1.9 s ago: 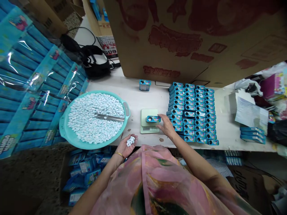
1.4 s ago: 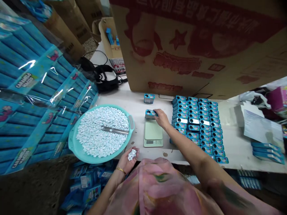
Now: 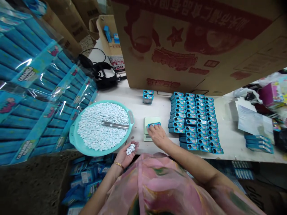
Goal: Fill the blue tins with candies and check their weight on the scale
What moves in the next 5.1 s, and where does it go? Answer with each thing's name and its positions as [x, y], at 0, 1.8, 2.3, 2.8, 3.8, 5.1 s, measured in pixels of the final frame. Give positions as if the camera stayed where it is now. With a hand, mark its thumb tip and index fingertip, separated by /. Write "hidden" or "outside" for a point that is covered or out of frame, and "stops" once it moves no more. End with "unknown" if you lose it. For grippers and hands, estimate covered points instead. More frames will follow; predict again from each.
blue candy tin: [154, 125] [138, 120] [145, 120] [157, 118] [156, 125] [150, 127]
handful of white candies: [130, 149] hidden hidden [140, 126] hidden [138, 134]
left hand: [132, 144]/[134, 142] [117, 123]/[126, 121] unknown
right hand: [150, 135]/[148, 134] [128, 131]/[125, 128] [133, 135]/[131, 136] [145, 126]/[143, 126] [136, 150]/[135, 149] [155, 131]/[153, 124]

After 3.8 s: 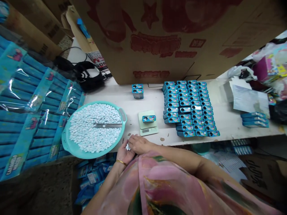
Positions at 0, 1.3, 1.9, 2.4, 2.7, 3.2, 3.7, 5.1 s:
blue candy tin: [149, 119] [141, 122] [144, 122] [148, 119] stops
handful of white candies: hidden [131, 130] [135, 126] [126, 135] [130, 145] [129, 151] [136, 130] [117, 140]
right hand: [131, 147]/[130, 146] [147, 124]/[144, 118] [151, 124]/[146, 118] [153, 122]/[151, 115] [135, 143]/[133, 141] [133, 149]/[133, 148] [144, 125]/[140, 125] [152, 122]/[150, 113]

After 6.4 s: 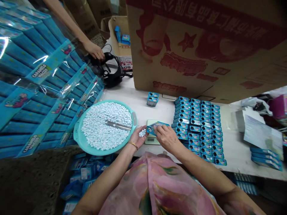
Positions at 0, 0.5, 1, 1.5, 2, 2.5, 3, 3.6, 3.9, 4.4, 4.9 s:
blue candy tin: [155, 128] [157, 127] [158, 129] [159, 129] [159, 129] [159, 129] [159, 129] [152, 107] stops
blue candy tin: [182, 136] [182, 136] [182, 136] [182, 136] [182, 136] [182, 136] [182, 136] [182, 136] [179, 135] [162, 132] [157, 130]
handful of white candies: [142, 133] [146, 132] [138, 140] [134, 161] [137, 157] [138, 152] [126, 152] [123, 144] [127, 144] [130, 146] [115, 150]
left hand: [143, 128]/[145, 126] [146, 127]/[148, 125] [138, 136]/[141, 132] [137, 156]/[139, 147] [139, 153]/[142, 147] [139, 148]/[141, 144] [128, 147]/[131, 144] [124, 140]/[127, 136] [130, 140]/[132, 136] [132, 142]/[135, 139] [116, 145]/[118, 141]
right hand: [157, 132]/[153, 127] [161, 132]/[157, 125] [160, 132]/[159, 125] [136, 158]/[137, 157] [142, 154]/[141, 152] [159, 131]/[155, 130] [165, 136]/[167, 127] [157, 110]/[154, 105] [180, 128]/[179, 125] [168, 136]/[165, 135] [169, 132]/[168, 127]

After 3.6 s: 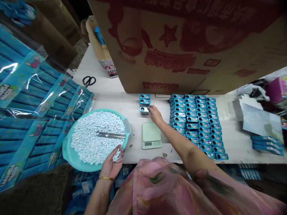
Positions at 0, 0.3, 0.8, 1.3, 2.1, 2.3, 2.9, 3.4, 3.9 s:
blue candy tin: [179, 131] [177, 136] [158, 136] [152, 135] [152, 135] [152, 135] [143, 143] [151, 134] [153, 136]
handful of white candies: [117, 156] [122, 154] [124, 157] [109, 163] [118, 156] [125, 151] [136, 139] [133, 140] [129, 157]
left hand: [118, 150]/[120, 146] [124, 149]/[127, 145] [127, 152]/[129, 148] [110, 158]/[112, 153] [119, 152]/[120, 146] [125, 146]/[127, 142] [135, 133]/[138, 132] [131, 134]/[133, 133] [128, 151]/[130, 148]
right hand: [150, 112]/[147, 108] [176, 129]/[175, 125] [165, 140]/[161, 139] [166, 135]/[164, 129] [161, 138]/[161, 130] [155, 137]/[154, 129] [149, 145]/[141, 138] [156, 137]/[156, 130] [146, 152]/[142, 146]

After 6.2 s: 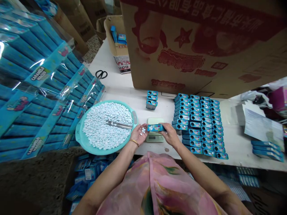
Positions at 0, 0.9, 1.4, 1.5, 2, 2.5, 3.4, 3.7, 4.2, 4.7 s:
blue candy tin: [155, 128] [159, 127] [159, 127] [159, 127] [159, 127] [158, 127] [152, 109] stops
blue candy tin: [180, 127] [180, 127] [180, 127] [180, 127] [180, 127] [180, 127] [178, 126] [166, 129] [155, 130] [173, 139]
handful of white candies: [143, 131] [132, 158] [135, 156] [135, 156] [137, 148] [139, 141] [137, 140] [137, 143] [133, 148] [124, 144]
left hand: [141, 125]/[145, 124] [135, 147]/[140, 143] [139, 147]/[141, 146] [139, 147]/[141, 146] [138, 142]/[142, 140] [141, 136]/[144, 134] [140, 137]/[141, 135] [140, 139]/[142, 136] [136, 143]/[138, 141] [126, 140]/[128, 137]
right hand: [160, 131]/[159, 125] [136, 155]/[135, 155] [139, 155]/[138, 154] [138, 156]/[138, 154] [158, 129]/[155, 128] [159, 128]/[157, 121] [181, 130]/[179, 128] [170, 132]/[167, 132] [160, 131]/[154, 130] [167, 131]/[165, 125]

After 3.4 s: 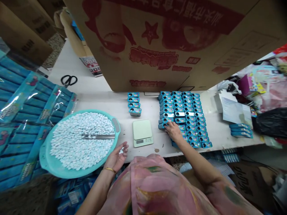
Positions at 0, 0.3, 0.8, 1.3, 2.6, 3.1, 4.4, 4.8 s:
blue candy tin: [164, 125] [152, 131] [140, 136] [161, 142] stops
pale green digital scale: [143, 133] [143, 133] [143, 133] [143, 133] [159, 141] [165, 142] [163, 144] [163, 144]
handful of white candies: [122, 150] [122, 154] [118, 160] [105, 159] hidden hidden [87, 157] [144, 157]
left hand: [124, 147]/[126, 143] [124, 148]/[126, 145] [120, 154]/[122, 151] [108, 154]/[109, 150] [145, 150]/[146, 146] [159, 145]/[161, 143] [85, 149]/[89, 152] [145, 148]/[149, 145]
right hand: [168, 129]/[165, 127] [156, 134]/[153, 134] [145, 136]/[138, 136] [152, 134]/[150, 128] [170, 146]/[167, 137] [178, 144]/[175, 139] [174, 154]/[171, 152] [147, 159]/[142, 154]

